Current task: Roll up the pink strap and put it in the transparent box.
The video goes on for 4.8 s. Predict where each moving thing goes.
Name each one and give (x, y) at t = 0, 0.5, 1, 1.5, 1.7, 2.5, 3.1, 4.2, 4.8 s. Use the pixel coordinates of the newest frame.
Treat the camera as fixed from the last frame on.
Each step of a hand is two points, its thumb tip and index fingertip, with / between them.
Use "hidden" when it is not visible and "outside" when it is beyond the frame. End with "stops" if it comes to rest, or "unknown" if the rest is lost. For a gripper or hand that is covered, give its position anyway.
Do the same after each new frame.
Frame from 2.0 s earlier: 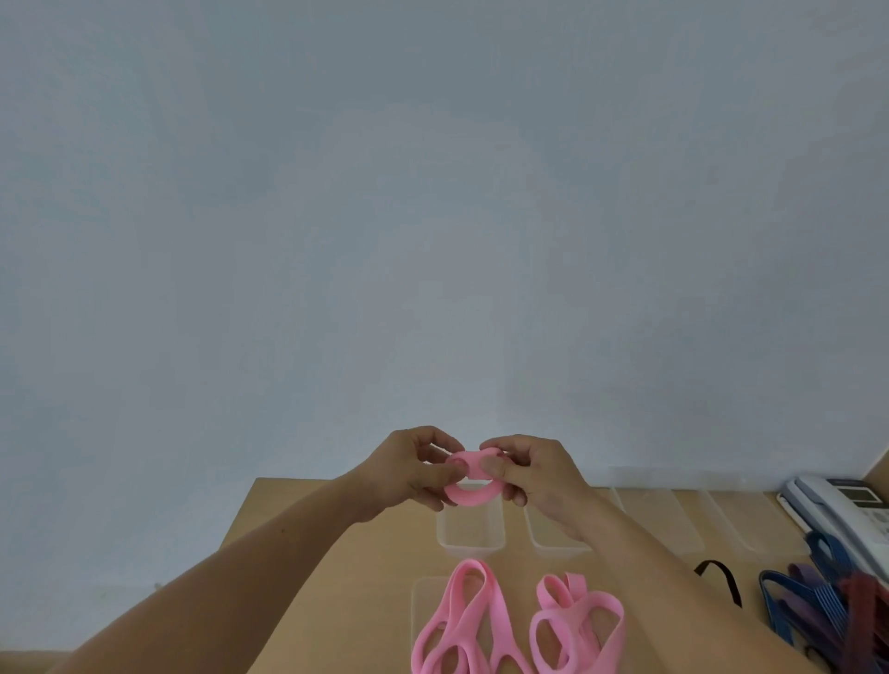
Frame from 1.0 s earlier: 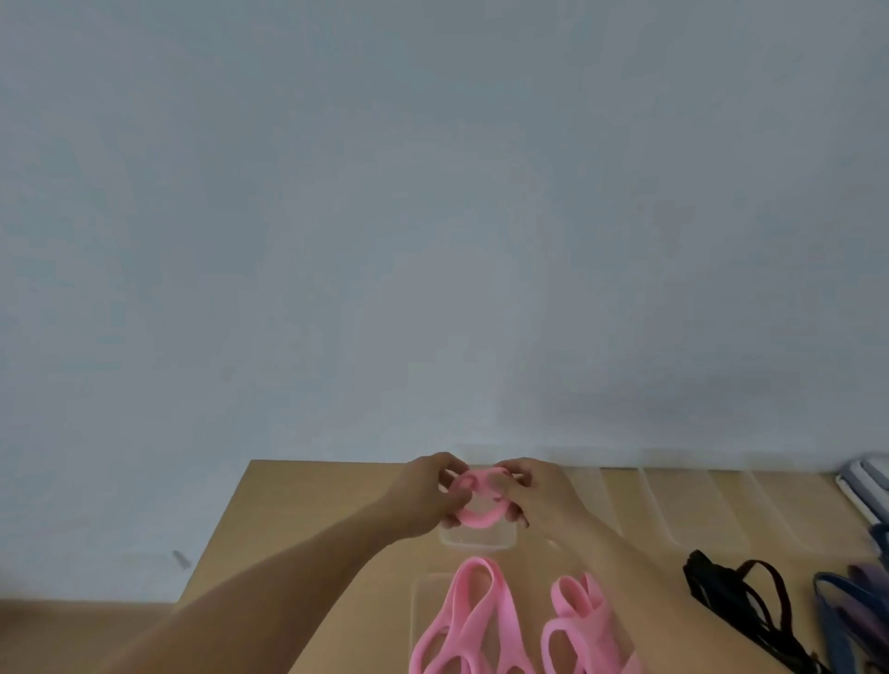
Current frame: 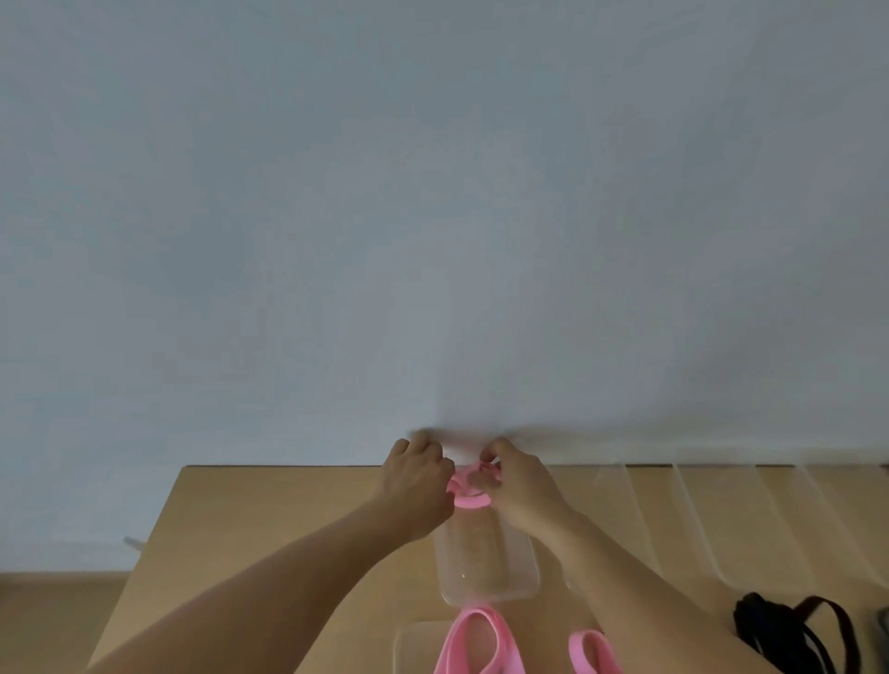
pink strap with loop handles: (474, 639) (474, 639) (474, 639) (474, 639) (474, 639) (474, 639) (474, 639) (474, 639) outside
left hand: (444, 504)/(437, 496) (473, 493)/(454, 476) (483, 489)/(468, 471) (467, 490)/(457, 475) (464, 483)/(458, 470) (467, 525)/(451, 502) (443, 475)/(443, 472) (407, 583)/(408, 540) outside
right hand: (477, 469)/(481, 460) (469, 470)/(478, 460) (463, 471)/(481, 471) (481, 482)/(476, 477) (481, 512)/(489, 504) (483, 489)/(488, 485) (487, 498)/(490, 496) (461, 578)/(463, 572) outside

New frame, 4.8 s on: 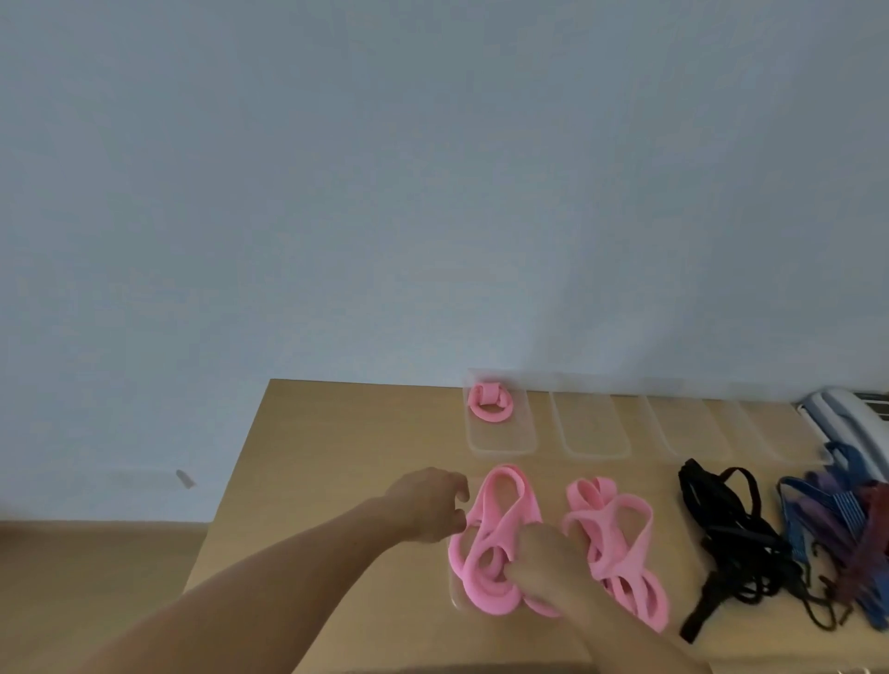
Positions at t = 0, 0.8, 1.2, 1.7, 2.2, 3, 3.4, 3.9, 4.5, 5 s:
pink strap with loop handles: (489, 542) (480, 468) (475, 447) (483, 434) (471, 430) (476, 433) (473, 431) (492, 425) (476, 436) (483, 411)
left hand: (462, 510)/(466, 493) (527, 397)/(534, 390) (524, 362)/(528, 374) (532, 342)/(539, 372) (529, 365)/(526, 360) (519, 361)/(524, 365) (526, 373)/(521, 356) (536, 373)/(519, 377) (507, 398)/(515, 397) (524, 363)/(546, 381)
right hand: (505, 558)/(510, 571) (552, 376)/(543, 395) (552, 345)/(546, 349) (554, 355)/(549, 357) (554, 344)/(550, 358) (538, 366)/(527, 369) (543, 360)/(536, 348) (540, 376)/(544, 372) (524, 385)/(514, 380) (525, 371)/(513, 364)

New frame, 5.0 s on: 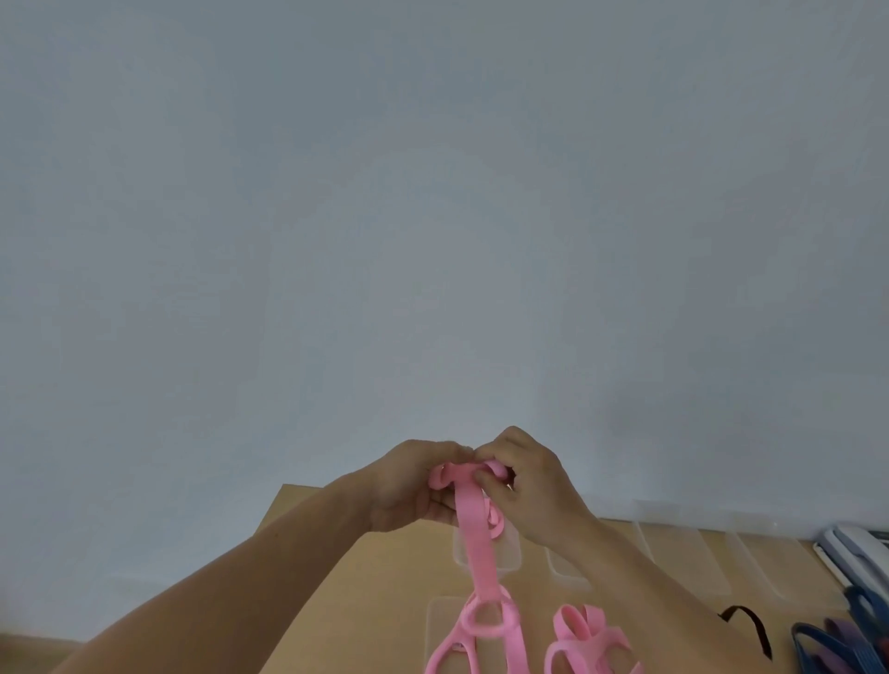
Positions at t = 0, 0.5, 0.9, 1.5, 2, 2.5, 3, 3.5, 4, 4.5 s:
pink strap with loop handles: (475, 528) (454, 524) (474, 520) (479, 508) (466, 532) (467, 516) (480, 511) (483, 528) (474, 501) (479, 497)
left hand: (472, 462)/(492, 479) (472, 474)/(468, 453) (485, 476)/(478, 477) (479, 478)/(471, 458) (479, 480)/(475, 463) (477, 481)/(473, 470) (477, 486)/(471, 473) (482, 468)/(477, 463) (483, 481)/(489, 470) (484, 488)/(488, 470)
right hand: (480, 472)/(470, 465) (486, 453)/(483, 474) (484, 470)/(479, 460) (489, 479)/(486, 452) (485, 473)/(482, 460) (490, 488)/(485, 467) (487, 472)/(485, 464) (483, 480)/(475, 459) (483, 463)/(483, 463) (488, 469)/(486, 454)

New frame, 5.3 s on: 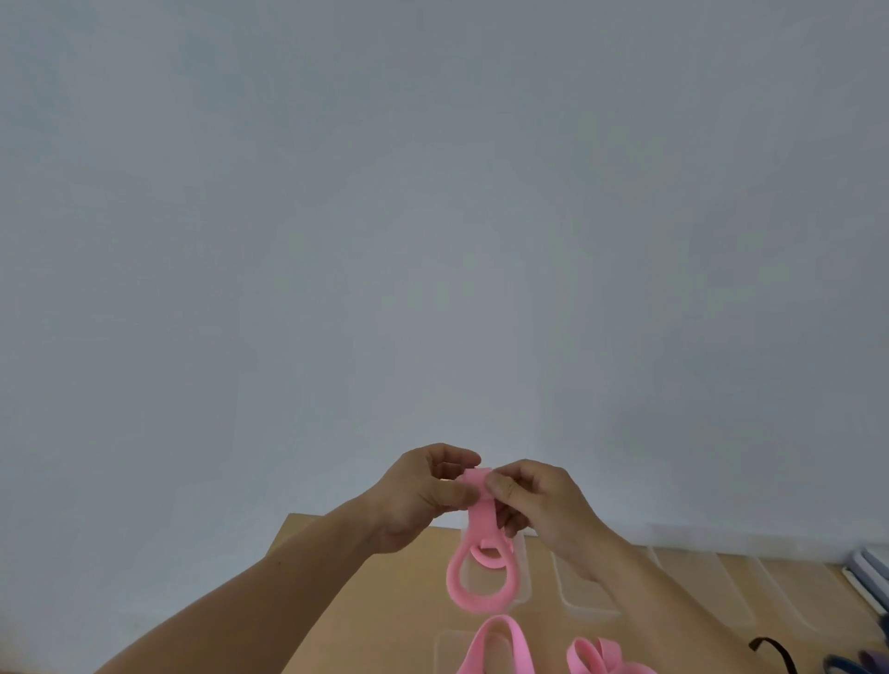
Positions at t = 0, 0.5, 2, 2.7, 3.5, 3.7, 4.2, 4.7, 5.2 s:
pink strap with loop handles: (482, 523) (478, 512) (490, 502) (494, 498) (501, 493) (497, 501) (480, 500) (475, 501) (462, 512)
left hand: (477, 502)/(477, 467) (481, 506)/(473, 480) (485, 477)/(485, 486) (493, 500)/(490, 481) (492, 492)/(476, 484) (492, 498)/(483, 473) (479, 495)/(490, 490) (478, 492)/(482, 488) (467, 507)/(472, 494)
right hand: (490, 478)/(486, 489) (490, 489)/(490, 471) (496, 510)/(497, 475) (504, 475)/(502, 483) (508, 469)/(508, 478) (508, 476)/(507, 485) (505, 485)/(491, 488) (489, 485)/(497, 488) (479, 495)/(478, 487)

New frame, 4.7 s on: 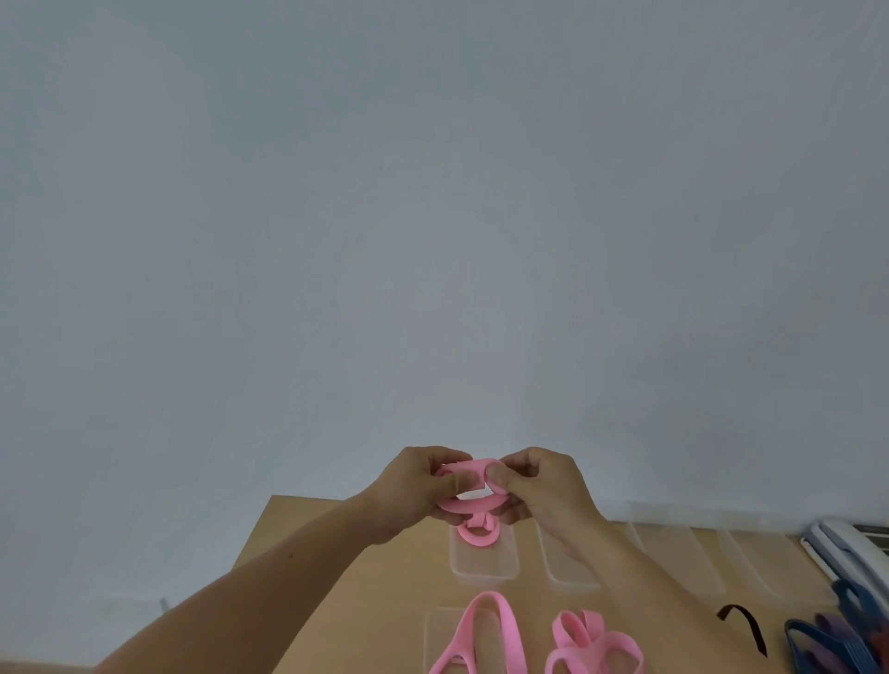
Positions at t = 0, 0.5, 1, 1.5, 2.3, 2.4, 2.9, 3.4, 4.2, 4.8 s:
pink strap with loop handles: (474, 485) (460, 497) (475, 518) (483, 535) (477, 544) stops
pink strap with loop handles: (492, 625) (492, 625) (492, 625) (492, 625) (492, 625) (492, 625) (492, 625) (492, 625) (490, 663) (498, 608)
left hand: (477, 476)/(480, 472) (465, 490)/(468, 477) (474, 513)/(474, 505) (467, 520)/(464, 521) (453, 562)/(461, 550) (455, 562)/(461, 550) (469, 549)/(468, 544) (454, 537)/(466, 509) outside/(477, 656) (510, 540)/(504, 559)
right hand: (488, 469)/(495, 471) (476, 478)/(474, 470) (491, 515)/(477, 491) (501, 521)/(486, 520) (491, 557)/(491, 540) (491, 558)/(489, 541) (495, 532)/(492, 529) (497, 537)/(492, 526) outside (524, 530)/(517, 514)

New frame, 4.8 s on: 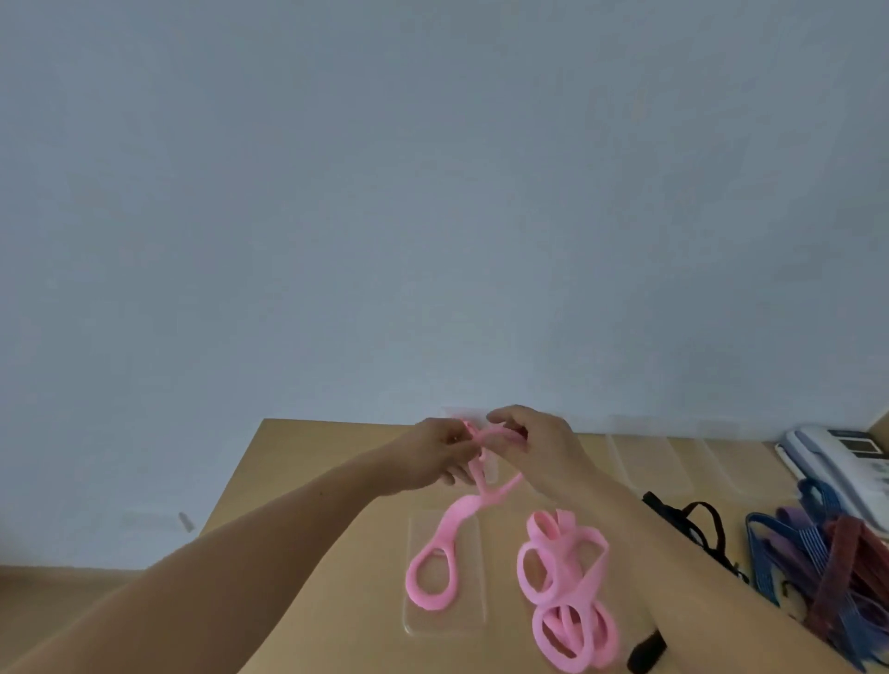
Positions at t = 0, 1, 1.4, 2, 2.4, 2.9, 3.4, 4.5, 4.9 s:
pink strap with loop handles: (468, 506) (469, 462) (471, 463) (469, 458) (453, 460) (471, 429) (460, 454) (463, 419) (458, 444)
left hand: (477, 445)/(471, 462) (467, 370)/(461, 375) (465, 381)/(460, 375) (462, 387)/(469, 379) (466, 386)/(467, 384) (467, 377)/(461, 379) (459, 366)/(465, 380) (463, 390)/(488, 377) (471, 381)/(470, 374)
right hand: (490, 435)/(485, 422) (474, 366)/(474, 363) (480, 376)/(482, 382) (483, 376)/(479, 374) (474, 384)/(472, 379) (481, 372)/(479, 366) (476, 381)/(464, 375) (463, 365)/(468, 366) (477, 389)/(473, 370)

